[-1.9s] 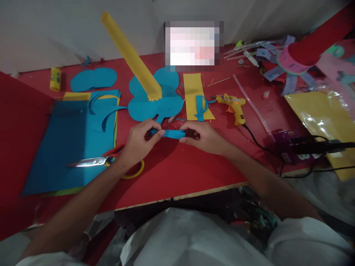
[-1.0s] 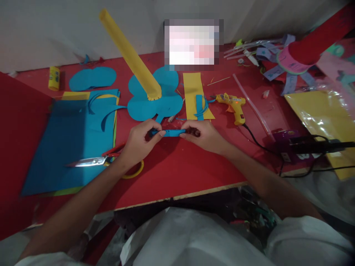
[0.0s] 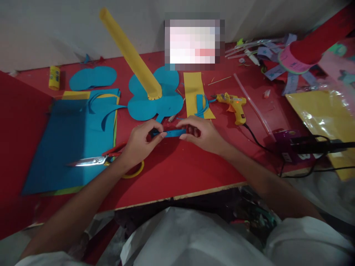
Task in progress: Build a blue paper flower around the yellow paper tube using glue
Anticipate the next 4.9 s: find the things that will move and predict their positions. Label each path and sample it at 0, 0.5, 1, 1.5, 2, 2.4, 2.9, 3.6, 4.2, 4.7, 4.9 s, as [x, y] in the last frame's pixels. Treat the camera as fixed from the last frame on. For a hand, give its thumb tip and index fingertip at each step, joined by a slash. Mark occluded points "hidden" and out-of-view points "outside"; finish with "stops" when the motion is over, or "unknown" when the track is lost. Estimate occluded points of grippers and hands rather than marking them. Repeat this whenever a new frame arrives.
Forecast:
left hand: [165, 132]/[161, 134] [164, 131]/[160, 134] [166, 133]/[162, 131] [166, 134]/[166, 134] [169, 138]/[171, 139] [163, 133]/[166, 138] [165, 135]/[168, 137] [163, 131]/[163, 133] [164, 132]/[163, 136] [164, 132]/[163, 136] [167, 135]/[166, 138]
right hand: [180, 134]/[181, 131] [197, 115]/[209, 128] [179, 132]/[182, 134] [175, 140]/[176, 129] [179, 135]/[174, 138] [178, 134]/[177, 139] [178, 135]/[178, 136] [184, 131]/[182, 114] [184, 126]/[187, 128] [189, 126]/[187, 126] [180, 135]/[189, 137]

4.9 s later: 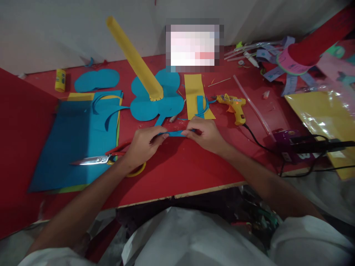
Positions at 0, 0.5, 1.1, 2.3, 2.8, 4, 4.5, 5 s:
blue paper strip: [175, 134] [176, 131] [176, 137] [175, 133] [172, 126] [174, 130] [177, 138] [177, 138]
left hand: [168, 134]/[167, 137] [166, 132]/[165, 136] [169, 136]/[169, 139] [167, 134]/[169, 135] [162, 129]/[162, 134] [165, 133]/[166, 135] [169, 138]/[170, 140] [169, 138]/[170, 140]
right hand: [181, 134]/[189, 136] [193, 124]/[196, 133] [181, 140]/[197, 141] [180, 136]/[190, 141] [195, 118]/[192, 118] [186, 128]/[186, 129] [180, 145]/[201, 136] [181, 145]/[201, 139]

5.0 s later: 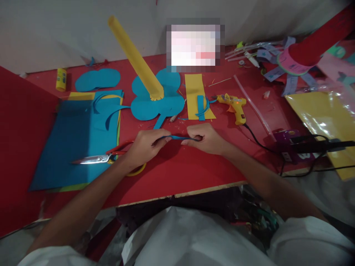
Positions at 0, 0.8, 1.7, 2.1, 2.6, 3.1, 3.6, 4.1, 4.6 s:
blue paper strip: [177, 137] [179, 139] [193, 107] [188, 115] [174, 116] [160, 116] stops
blue paper strip: [201, 107] [201, 107] [201, 107] [201, 107] [201, 107] [201, 107] [197, 104] [194, 100] [173, 130]
left hand: [170, 137]/[170, 140] [170, 138]/[172, 140] [156, 122]/[156, 117] [159, 123]/[155, 116] [157, 124]/[159, 120] [150, 116]/[152, 113] [149, 117]/[153, 117] [156, 121]/[158, 116] [157, 131]/[164, 131]
right hand: [181, 144]/[202, 139] [183, 141]/[203, 140] [207, 107]/[209, 115] [199, 112]/[202, 117] [194, 116]/[193, 117] [197, 117]/[196, 108] [201, 105]/[195, 97] [196, 104]/[188, 102] [177, 128]/[167, 123]

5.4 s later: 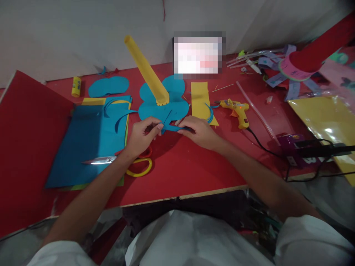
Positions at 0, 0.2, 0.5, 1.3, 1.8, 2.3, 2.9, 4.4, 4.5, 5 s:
blue paper strip: [175, 128] [176, 130] [178, 133] [176, 125] [180, 116] [183, 132] [181, 137] stops
blue paper strip: hidden hidden [176, 136] [167, 126] [153, 118] [154, 113] stops
short blue paper strip: [166, 127] [166, 127] [166, 127] [166, 127] [166, 127] [173, 135] [177, 136] [174, 128] stops
yellow hot glue gun: [237, 109] [237, 109] [237, 109] [237, 109] [237, 109] [237, 109] [237, 109] [224, 114] [220, 118] [220, 126]
left hand: [164, 125]/[162, 129] [168, 131]/[168, 123] [174, 138]/[172, 129] [161, 123]/[157, 118] [141, 111]/[142, 108] [173, 139]/[176, 129] [170, 134]/[170, 136] [168, 131]/[164, 133] stops
right hand: [176, 132]/[177, 131] [176, 133]/[185, 134] [177, 134]/[195, 134] [182, 122]/[186, 129] [189, 115]/[187, 116] [180, 128]/[182, 130] [234, 99]/[235, 99] [222, 105]/[229, 107] [218, 110]/[225, 113] [213, 121]/[221, 122]

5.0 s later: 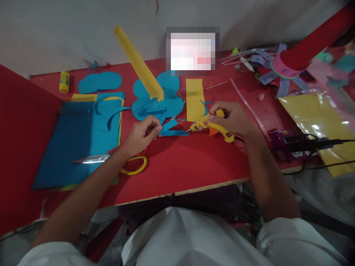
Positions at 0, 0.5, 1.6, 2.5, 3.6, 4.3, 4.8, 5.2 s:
short blue paper strip: [169, 126] [169, 125] [169, 125] [170, 127] [170, 126] [174, 138] [174, 133] [174, 132]
yellow hot glue gun: [214, 123] [213, 123] [213, 124] [216, 119] [220, 111] stops
left hand: [163, 129]/[158, 131] [164, 128]/[159, 131] [164, 129]/[159, 131] [164, 129]/[159, 131] [164, 127]/[159, 131] [169, 137]/[165, 139] [169, 134]/[164, 135] [169, 133]/[164, 134]
right hand: [207, 118]/[214, 119] [207, 121]/[214, 119] [207, 121]/[213, 121] [210, 113]/[218, 114] [190, 137]/[191, 137] [187, 132]/[189, 132] [185, 126]/[188, 126] [181, 127]/[184, 127]

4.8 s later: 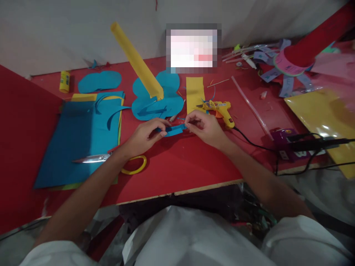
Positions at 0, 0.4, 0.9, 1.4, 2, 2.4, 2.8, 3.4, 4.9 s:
left hand: [169, 133]/[164, 135] [168, 132]/[164, 133] [167, 131]/[163, 132] [168, 131]/[163, 132] [167, 130]/[164, 130] [168, 131]/[167, 128] [166, 130]/[165, 133] stops
right hand: [185, 125]/[187, 125] [181, 126]/[184, 126] [181, 124]/[180, 124] [173, 132]/[175, 124] [171, 135]/[172, 126] [172, 133]/[172, 125] [181, 120]/[177, 123] [183, 120]/[181, 131] [171, 134]/[175, 136]

